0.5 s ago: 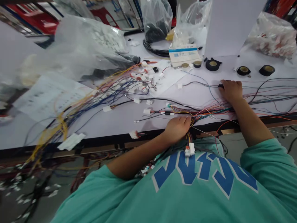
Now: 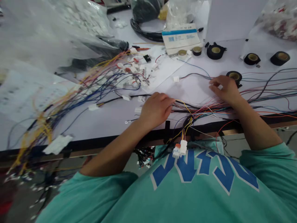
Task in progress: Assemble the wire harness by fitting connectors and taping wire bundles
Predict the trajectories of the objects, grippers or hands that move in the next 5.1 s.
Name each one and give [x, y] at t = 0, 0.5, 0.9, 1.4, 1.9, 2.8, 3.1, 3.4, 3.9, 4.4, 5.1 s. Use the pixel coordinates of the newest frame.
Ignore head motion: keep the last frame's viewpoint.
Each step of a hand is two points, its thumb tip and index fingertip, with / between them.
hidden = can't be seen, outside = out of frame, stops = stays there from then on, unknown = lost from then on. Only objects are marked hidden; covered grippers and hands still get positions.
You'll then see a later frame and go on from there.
multicolored wire harness with white connectors: [191, 113] [192, 115] [193, 115] [193, 113] [183, 110] [185, 109] [185, 112] [191, 114] [191, 113] [192, 115] [192, 117]
left hand: [170, 107]/[175, 104] [180, 110]/[182, 108] [181, 108]/[180, 112] [166, 104]/[171, 107] [171, 103]/[171, 103] [171, 104]/[166, 97] [170, 104]/[167, 96] [189, 121]/[183, 115] [184, 117]/[188, 117] [184, 126]/[186, 126] [189, 125]/[186, 127]
right hand: [209, 86]/[208, 85] [197, 116]/[195, 119] [198, 120]/[198, 124] [197, 119]/[198, 122] [185, 115]/[184, 113] [189, 103]/[188, 101] [179, 117]/[180, 115] [180, 108]/[186, 112] [179, 102]/[186, 108] [180, 104]/[184, 110] [189, 108]/[183, 113]

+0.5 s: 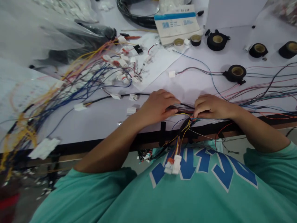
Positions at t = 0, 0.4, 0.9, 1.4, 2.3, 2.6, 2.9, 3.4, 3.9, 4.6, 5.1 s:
multicolored wire harness with white connectors: [191, 115] [191, 116] [191, 114] [180, 111] [183, 111] [182, 114] [189, 115] [190, 113] [190, 116] [190, 119] [192, 123]
left hand: [177, 110]/[180, 106] [178, 108]/[178, 112] [161, 104]/[168, 107] [167, 104]/[166, 103] [165, 106]/[160, 96] [164, 107]/[161, 96] [187, 123]/[181, 116] [181, 118]/[186, 117] [181, 128]/[184, 128] [187, 127]/[184, 129] [185, 128]/[183, 132]
right hand: [195, 117]/[194, 119] [197, 121]/[197, 124] [196, 119]/[197, 123] [182, 116]/[182, 113] [187, 103]/[186, 100] [175, 120]/[177, 115] [176, 109]/[184, 113] [176, 102]/[184, 108] [177, 104]/[181, 110] [187, 110]/[180, 114] [204, 123]/[202, 125]

